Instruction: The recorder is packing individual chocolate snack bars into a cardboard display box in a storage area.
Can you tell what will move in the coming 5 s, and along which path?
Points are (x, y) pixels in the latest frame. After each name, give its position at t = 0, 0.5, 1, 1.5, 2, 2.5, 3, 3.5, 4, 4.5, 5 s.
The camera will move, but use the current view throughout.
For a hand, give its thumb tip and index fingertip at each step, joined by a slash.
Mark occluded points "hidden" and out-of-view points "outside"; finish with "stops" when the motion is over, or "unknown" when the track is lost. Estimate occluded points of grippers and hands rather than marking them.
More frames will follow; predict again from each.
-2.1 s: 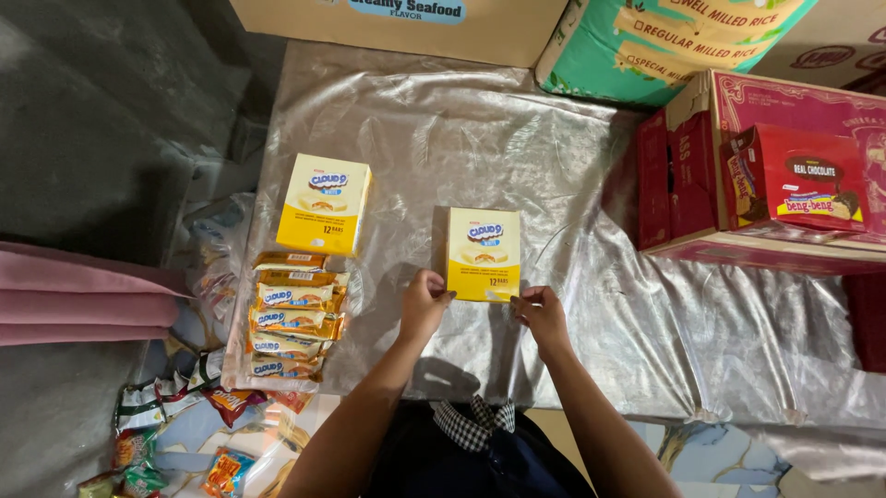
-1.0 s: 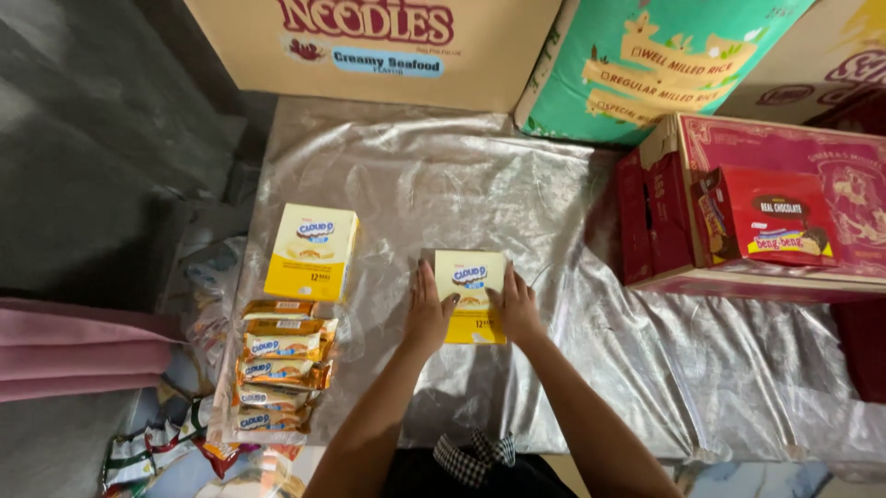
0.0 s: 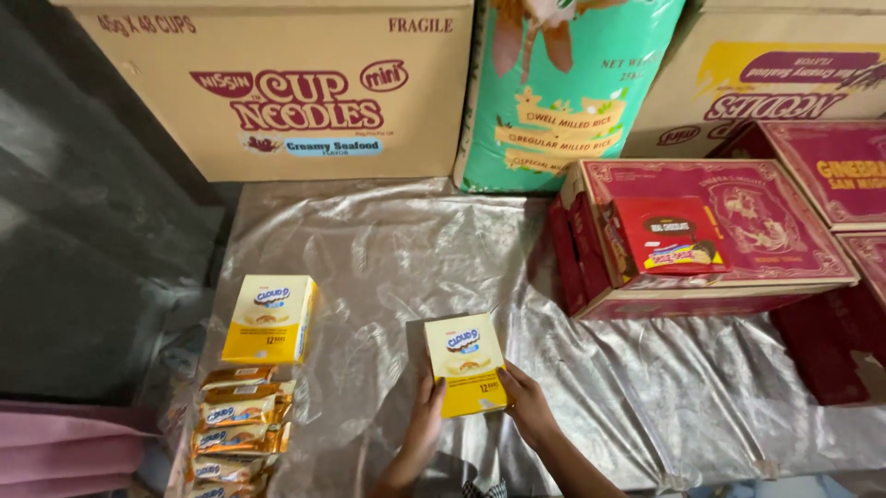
yellow and cream Cloud 9 box: (467, 364) (528, 305) (627, 231) (662, 229) (654, 230) (649, 232) (669, 233) (699, 233) stops
yellow and cream Cloud 9 box: (270, 320) (270, 320) (270, 320) (270, 320) (270, 320) (270, 320) (270, 320) (270, 320) (270, 320) (270, 320) (259, 335)
left hand: (442, 379)/(432, 355) (504, 331)/(486, 298) (597, 250)/(582, 214) (645, 236)/(629, 209) (637, 238)/(618, 207) (631, 244)/(605, 212) (623, 244)/(593, 213) (504, 252)/(480, 226) (396, 284)/(367, 263) (324, 302)/(296, 289) (280, 328)/(253, 321)
right hand: (502, 372)/(492, 361) (575, 328)/(567, 306) (693, 260)/(686, 235) (733, 245)/(716, 228) (723, 248)/(706, 232) (717, 252)/(707, 234) (718, 248)/(733, 224) (585, 255)/(584, 233) (440, 282)/(436, 260) (365, 299)/(361, 281) (333, 336)/(331, 319)

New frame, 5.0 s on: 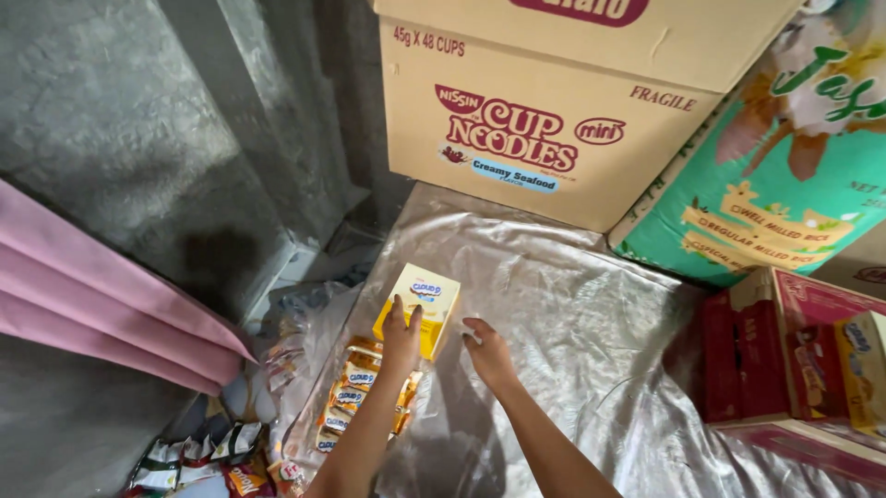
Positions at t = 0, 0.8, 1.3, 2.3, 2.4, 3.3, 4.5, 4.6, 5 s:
yellow and cream Cloud 9 box: (418, 310) (436, 314) (485, 311) (546, 339) (554, 342) (521, 345) (522, 349) (526, 343) (559, 348)
left hand: (420, 309)/(396, 293) (413, 335)/(403, 326) (480, 365)/(465, 331) (483, 386)/(466, 339) (482, 381)/(473, 334) (486, 374)/(479, 343) (505, 389)/(500, 349) (500, 388)/(498, 351) (508, 387)/(508, 354)
right hand: (466, 335)/(466, 319) (464, 354)/(458, 347) (505, 357)/(492, 351) (566, 368)/(564, 347) (569, 370)/(570, 349) (585, 390)/(598, 345) (577, 400)/(600, 361) (584, 396)/(604, 359) (597, 395)/(597, 379)

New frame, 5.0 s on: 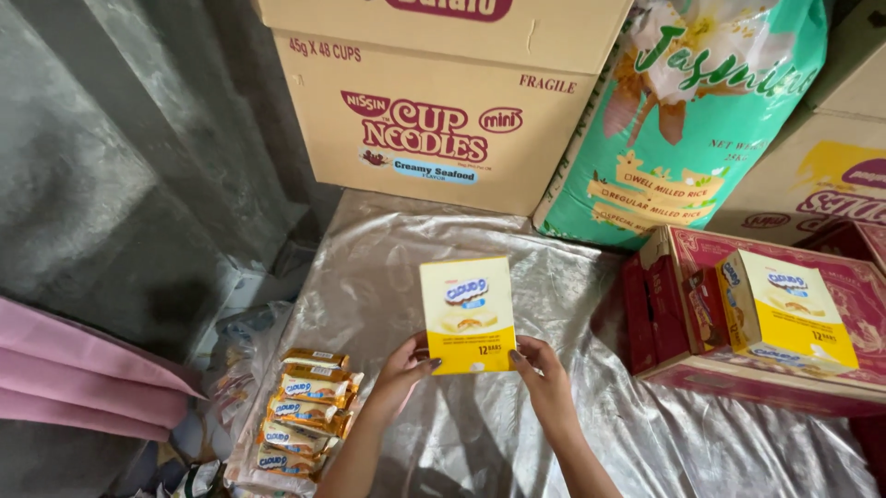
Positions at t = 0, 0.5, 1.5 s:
yellow and cream Cloud 9 box: (468, 315) (482, 352) (477, 370)
left hand: (437, 364)/(437, 333) (450, 374)/(447, 365) (450, 408)/(439, 391)
right hand: (516, 356)/(517, 341) (515, 387)/(515, 385) (512, 407)/(514, 403)

